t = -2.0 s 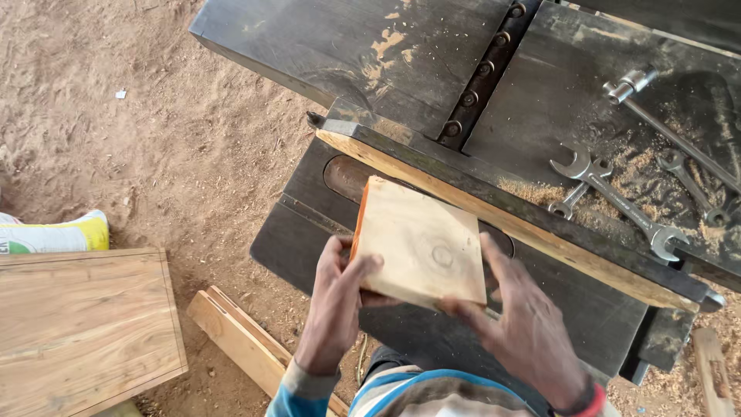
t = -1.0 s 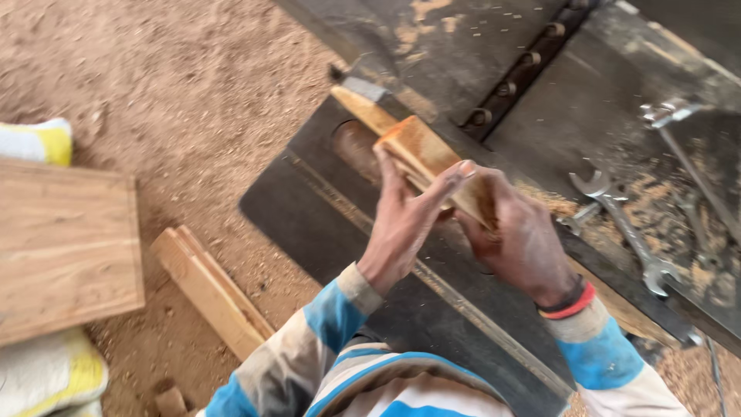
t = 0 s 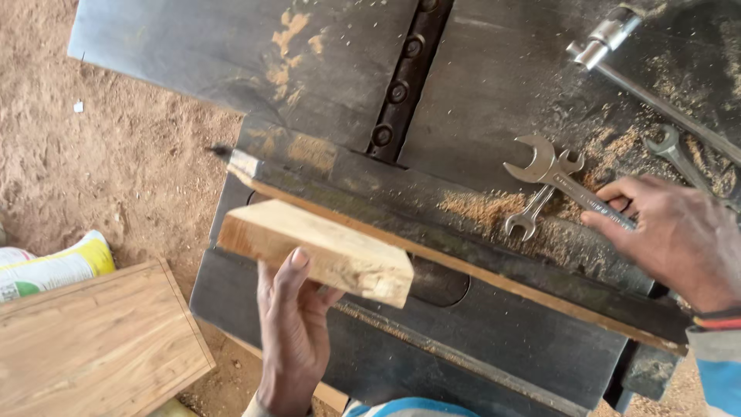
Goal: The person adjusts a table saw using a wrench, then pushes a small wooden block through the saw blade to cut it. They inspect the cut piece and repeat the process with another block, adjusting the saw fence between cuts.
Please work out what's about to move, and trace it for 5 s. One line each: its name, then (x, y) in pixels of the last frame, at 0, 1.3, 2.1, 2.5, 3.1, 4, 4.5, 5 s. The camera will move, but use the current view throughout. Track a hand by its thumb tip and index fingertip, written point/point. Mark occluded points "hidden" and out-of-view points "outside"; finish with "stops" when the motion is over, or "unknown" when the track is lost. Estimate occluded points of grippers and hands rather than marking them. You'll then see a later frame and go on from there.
small square wooden block: (318, 251) (312, 263) (324, 264) (313, 258) (277, 295) (282, 290) (288, 285) (293, 285)
large open-ended steel wrench: (596, 205) hidden (422, 323) (508, 156) (514, 150) (300, 281) stops
left hand: (302, 256)/(289, 226) (265, 276)/(265, 242) (275, 286)/(279, 241) (280, 260)/(300, 227) (234, 308)/(259, 275) (252, 260)/(301, 237) (259, 257)/(304, 234) (261, 255)/(312, 229)
right hand: (600, 226)/(618, 203) (471, 312)/(463, 232) (439, 351)/(432, 284) (537, 186)/(535, 131) (518, 172)/(532, 135) (273, 374)/(272, 290) (283, 369)/(282, 282) (284, 374)/(291, 287)

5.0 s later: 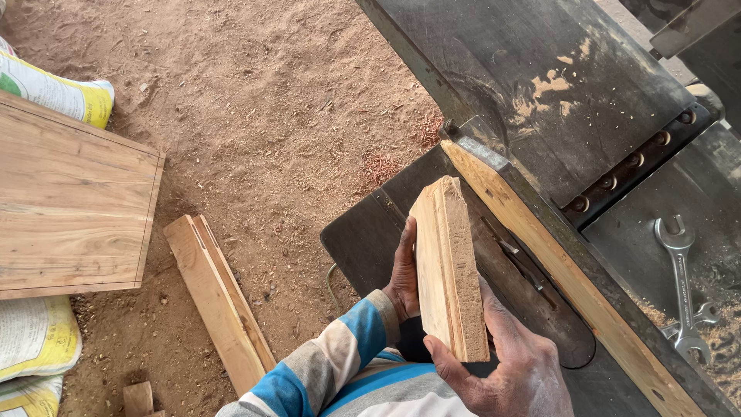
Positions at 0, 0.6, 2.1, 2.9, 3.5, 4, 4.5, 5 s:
small square wooden block: (448, 269) (448, 269) (444, 310) (439, 301) (460, 286) (471, 321) (460, 372) outside
left hand: (409, 222)/(464, 234) (410, 222)/(465, 235) (423, 232)/(467, 247) (414, 227)/(457, 242) (424, 237)/(456, 242) (424, 281)/(436, 257) (407, 321)/(424, 313) (418, 383)/(419, 362)
right hand: (437, 342)/(479, 273) (436, 344)/(480, 275) (486, 258)/(479, 233) (533, 252)/(536, 212) (493, 328)/(493, 310) (520, 379)/(518, 346) outside/(635, 404) (697, 405)/(693, 388)

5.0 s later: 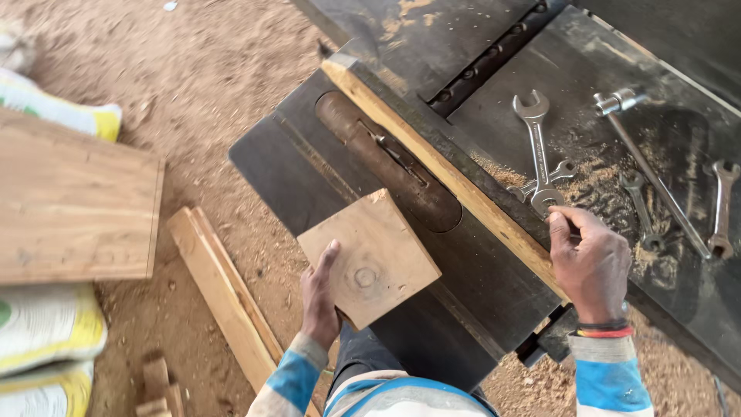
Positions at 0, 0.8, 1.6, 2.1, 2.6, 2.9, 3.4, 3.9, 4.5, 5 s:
small square wooden block: (369, 258) (402, 262) (603, 250) stops
black and chrome handwheel: hidden hidden hidden hidden (412, 229) (412, 229) (412, 229) (474, 226) (474, 218) (477, 212)
left hand: (333, 246)/(344, 243) (359, 272)/(358, 318) (303, 230)/(308, 226) (342, 209)/(352, 211) (338, 190)/(369, 184) (339, 188)/(349, 182) (413, 186)/(423, 189) (495, 193)/(509, 196) (501, 192)/(511, 188) (504, 189)/(514, 187)
right hand: (557, 215)/(558, 207) (571, 216)/(570, 207) (367, 316)/(373, 299) (411, 282)/(420, 276) (434, 282)/(448, 263) (399, 292)/(418, 281) (502, 296)/(520, 283) (480, 238)/(488, 228) (487, 219)/(501, 214) (482, 217)/(501, 215)

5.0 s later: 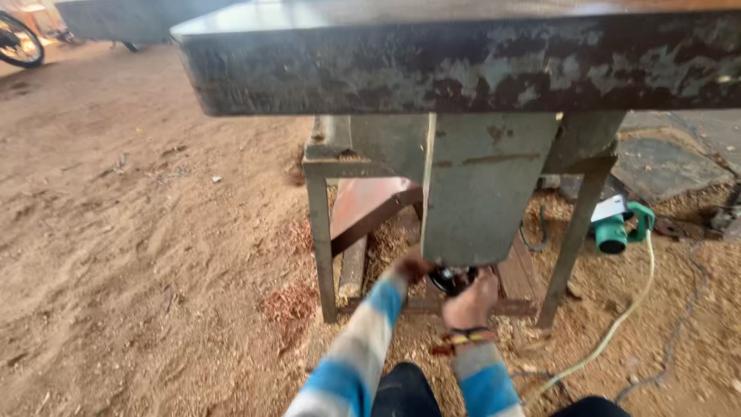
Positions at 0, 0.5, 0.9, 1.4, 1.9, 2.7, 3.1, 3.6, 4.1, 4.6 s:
black and chrome handwheel: (453, 278) (465, 277) (470, 283) (464, 281) (462, 282) (466, 272) (463, 275) (459, 283) (462, 276) (462, 276)
right hand: (469, 264)/(482, 249) (471, 286)/(501, 263) (479, 263)/(487, 251) (479, 263)/(487, 249) (478, 267)/(482, 252) (508, 253)/(495, 244) (507, 265)/(500, 258) (483, 254)/(481, 246) (482, 257)/(486, 247) (474, 265)/(484, 253)

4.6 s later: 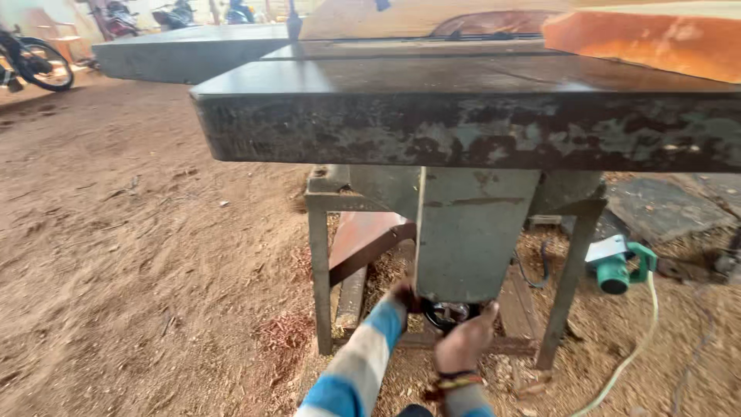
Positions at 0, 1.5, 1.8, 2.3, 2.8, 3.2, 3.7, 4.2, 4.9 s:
left hand: (441, 277)/(452, 273) (436, 274)/(445, 274) (431, 284)/(441, 283) (405, 298)/(418, 294) (424, 275)/(437, 279) (428, 289)/(436, 285) (426, 283)/(429, 274) (446, 301)/(457, 294) (444, 268)/(451, 264)
right hand: (461, 302)/(472, 290) (466, 291)/(463, 284) (450, 309)/(457, 289) (463, 288)/(462, 286) (467, 293)/(458, 288) (475, 291)/(463, 288) (472, 271)/(461, 275) (487, 301)/(473, 291) (479, 282)/(470, 273)

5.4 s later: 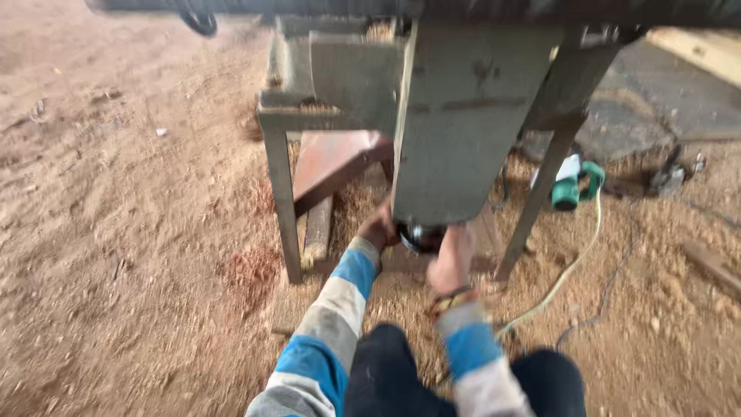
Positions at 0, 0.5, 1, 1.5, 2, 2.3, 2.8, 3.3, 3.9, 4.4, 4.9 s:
black and chrome handwheel: (421, 236) (418, 238) (418, 238) (417, 244) (421, 243) (433, 227) (425, 252) (422, 257) (420, 249) hidden hidden
left hand: (414, 203)/(418, 193) (415, 205)/(426, 204) (415, 201)/(427, 206) (415, 207)/(426, 211) (413, 208)/(422, 212) (396, 206)/(404, 219) (399, 238)/(423, 220) (402, 228)/(408, 226) (396, 227)/(401, 218) outside outside
right hand: (449, 230)/(459, 208) (444, 215)/(443, 217) (440, 214)/(437, 211) (439, 220)/(435, 216) (441, 224)/(436, 218) (440, 227)/(432, 222) (454, 223)/(442, 217) (464, 219)/(446, 216) (466, 229)/(461, 225) outside outside

